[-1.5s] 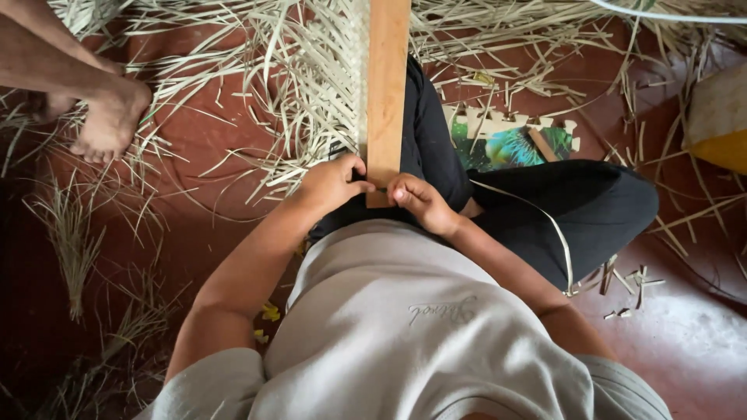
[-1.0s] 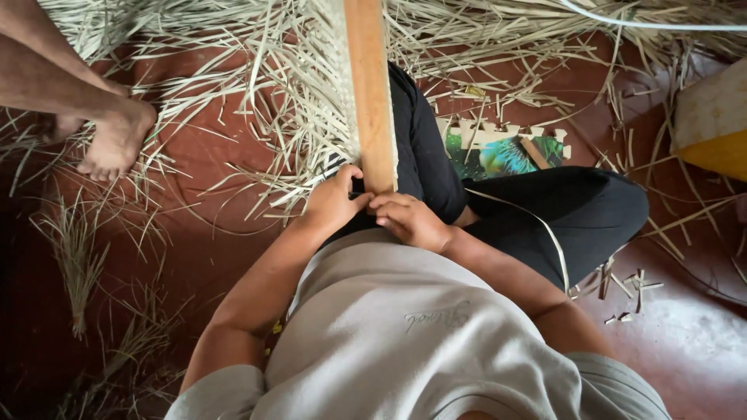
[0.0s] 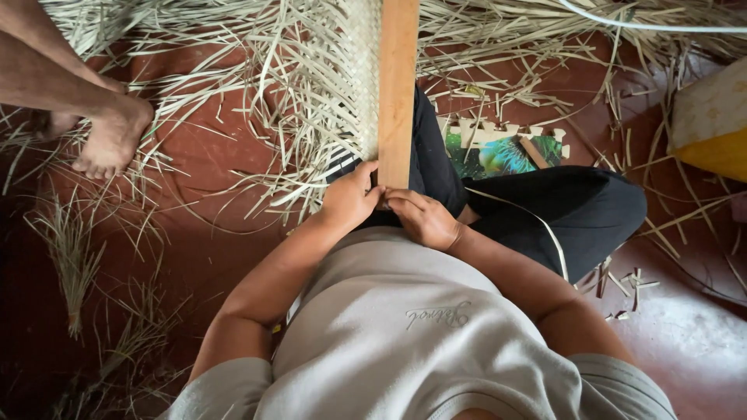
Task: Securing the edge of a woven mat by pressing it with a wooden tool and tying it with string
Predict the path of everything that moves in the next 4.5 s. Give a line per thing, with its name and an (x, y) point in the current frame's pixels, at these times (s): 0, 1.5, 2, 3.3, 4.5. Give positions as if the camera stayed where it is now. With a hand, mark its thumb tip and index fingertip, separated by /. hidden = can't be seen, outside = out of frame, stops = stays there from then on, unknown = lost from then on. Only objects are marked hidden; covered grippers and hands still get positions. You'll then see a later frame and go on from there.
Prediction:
dark grey string: (383, 196) (386, 203) (386, 206) (386, 172) (388, 171)
left hand: (384, 190)/(374, 165) (379, 203)/(388, 195) (383, 201)/(382, 191) stops

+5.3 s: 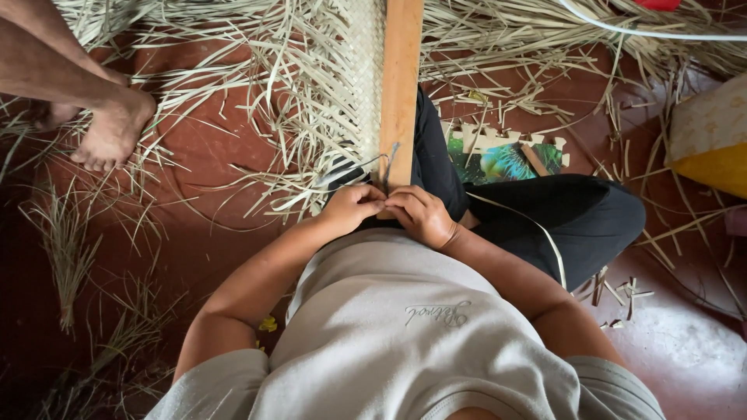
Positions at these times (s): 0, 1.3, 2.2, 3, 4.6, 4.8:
pair of long wooden slats: (402, 82) (403, 84) (417, 99) (428, 83) (509, 117) (511, 124)
partly woven straw mat: (358, 72) (360, 75) (367, 88) (369, 75) (464, 91) (471, 96)
dark grey string: (385, 177) (385, 188) (381, 188) (374, 196) (304, 211) (300, 213)
left hand: (384, 205)/(386, 198) (370, 183)/(366, 179) (363, 185)/(358, 183) (377, 210)/(362, 183) (379, 204)/(387, 168) (376, 204)/(387, 171)
right hand: (387, 203)/(386, 199) (391, 209)/(391, 206) (390, 208)/(399, 208) (412, 146)/(434, 135) (531, 121)/(515, 91) (536, 75)/(519, 45)

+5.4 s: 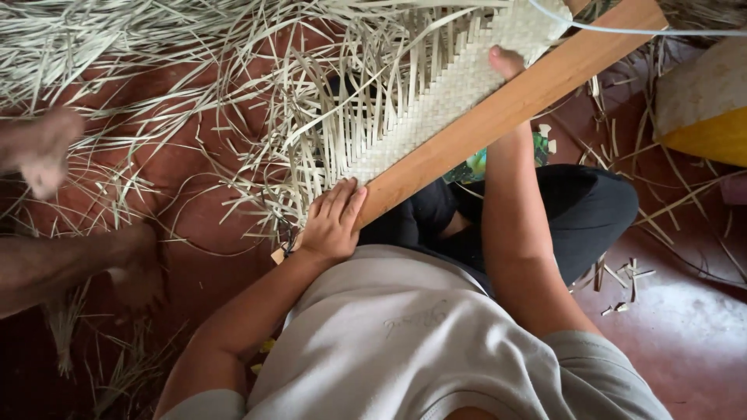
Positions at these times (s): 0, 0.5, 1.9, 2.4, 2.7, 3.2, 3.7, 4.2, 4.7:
pair of long wooden slats: (486, 125) (464, 163) (435, 141) (434, 143) (435, 155) (418, 181) (400, 204) (410, 205) (411, 197)
partly woven straw mat: (434, 103) (393, 141) (387, 125) (382, 129) (386, 138) (371, 150) (342, 153) (354, 157) (362, 149)
dark grey string: (284, 239) (257, 249) hidden hidden hidden hidden hidden hidden hidden
left hand: (358, 215)/(365, 186) (417, 203)/(440, 173) (408, 185)/(424, 153) (411, 192)/(421, 154) (413, 193)/(431, 165) (463, 200)/(485, 158) (493, 172)/(461, 147) (490, 177)/(460, 156) (480, 166)/(449, 144)
right hand: (530, 59)/(503, 32) (502, 112)/(471, 82) (509, 114)/(463, 82) (511, 107)/(472, 84) (511, 108)/(505, 91) (481, 143)/(488, 122) (432, 183)/(435, 158) (435, 215)/(423, 192) (491, 263)/(472, 246)

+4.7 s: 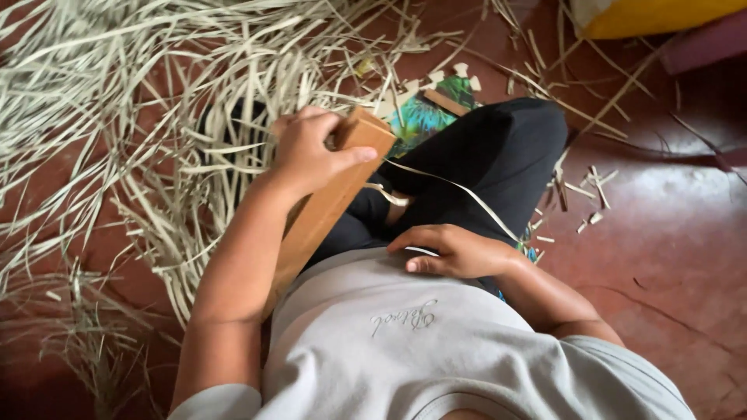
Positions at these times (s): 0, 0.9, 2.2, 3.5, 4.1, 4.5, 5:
pair of long wooden slats: (315, 218) (382, 215) (330, 238) (298, 226) (306, 226) stops
partly woven straw mat: (239, 192) (332, 149) (239, 223) (215, 236) (224, 234) stops
dark grey string: (624, 142) (582, 131) (342, 79) (268, 69) (456, 120) (341, 103) (360, 101)
left hand: (371, 160)/(335, 146) (435, 187)/(406, 161) (396, 179)/(361, 162) (346, 152)/(326, 136) (353, 159)/(334, 139) (366, 172)/(337, 156) (360, 174)/(335, 148)
right hand: (407, 265)/(388, 249) (540, 141)/(544, 153) (336, 97)/(327, 99) (379, 145)/(377, 138) (497, 11)/(471, 15) (370, 88)/(371, 63) (344, 118)/(338, 111)

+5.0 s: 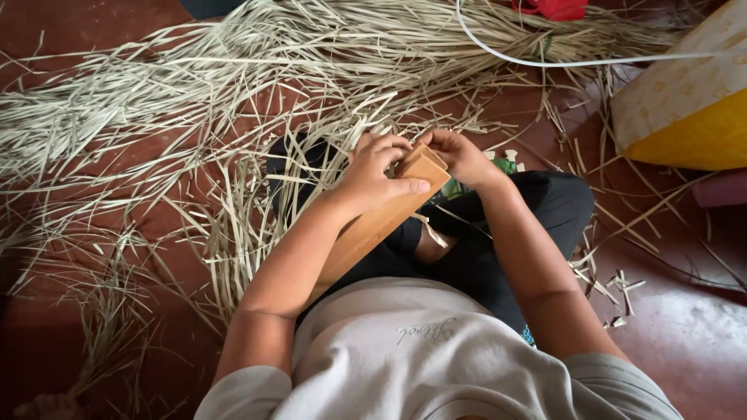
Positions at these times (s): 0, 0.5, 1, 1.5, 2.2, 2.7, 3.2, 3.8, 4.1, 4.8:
dark grey string: (456, 126) (477, 126) (474, 117) (430, 151) (451, 151) (462, 136) (448, 136) (402, 133) (413, 140) (457, 162)
left hand: (427, 192)/(408, 170) (418, 180)/(404, 165) (419, 189)/(398, 170) (425, 195)/(404, 177) (417, 193)/(397, 171) (416, 192)/(397, 171) (420, 203)/(399, 182) (419, 196)/(393, 185) (426, 202)/(406, 191) (413, 188)/(395, 170)
right hand: (420, 151)/(415, 145) (511, 98)/(514, 82) (484, 102)/(480, 101) (423, 134)/(421, 140) (480, 148)/(479, 150) (506, 131)/(502, 135) (484, 117)/(482, 121) (472, 113)/(467, 104) (424, 125)/(401, 103) (495, 162)/(498, 178)

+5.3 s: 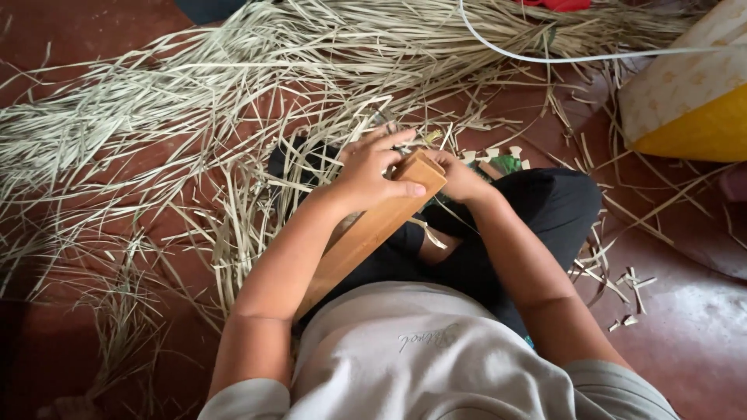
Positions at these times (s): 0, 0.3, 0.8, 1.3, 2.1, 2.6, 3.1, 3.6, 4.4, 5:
pair of long wooden slats: (362, 237) (358, 237) (352, 244) (346, 252) (339, 260) (332, 262) (329, 266) (323, 265) (320, 272) (323, 266)
partly woven straw mat: (298, 216) (296, 216) (293, 219) (294, 222) (315, 230) (310, 233) (307, 238) (306, 232) (302, 242) (303, 244)
dark grey string: (385, 124) (378, 128) (388, 130) (383, 137) (402, 152) (406, 163) (409, 175) (421, 208) (421, 198) (425, 204)
left hand: (424, 190)/(402, 175) (418, 190)/(392, 175) (424, 194)/(401, 180) (427, 200)/(398, 182) (387, 130)/(396, 140) (415, 126)/(426, 112) (394, 172)/(376, 172) (419, 215)/(421, 209) (432, 214)/(426, 212) (429, 225)/(427, 229)
right hand: (407, 179)/(408, 173) (427, 182)/(429, 187) (410, 184)/(429, 182) (408, 184)/(405, 177) (410, 196)/(406, 191) (412, 195)/(410, 189) (409, 195)/(408, 188) (415, 192)/(413, 186) (405, 184)/(426, 180) (393, 176)/(402, 179)

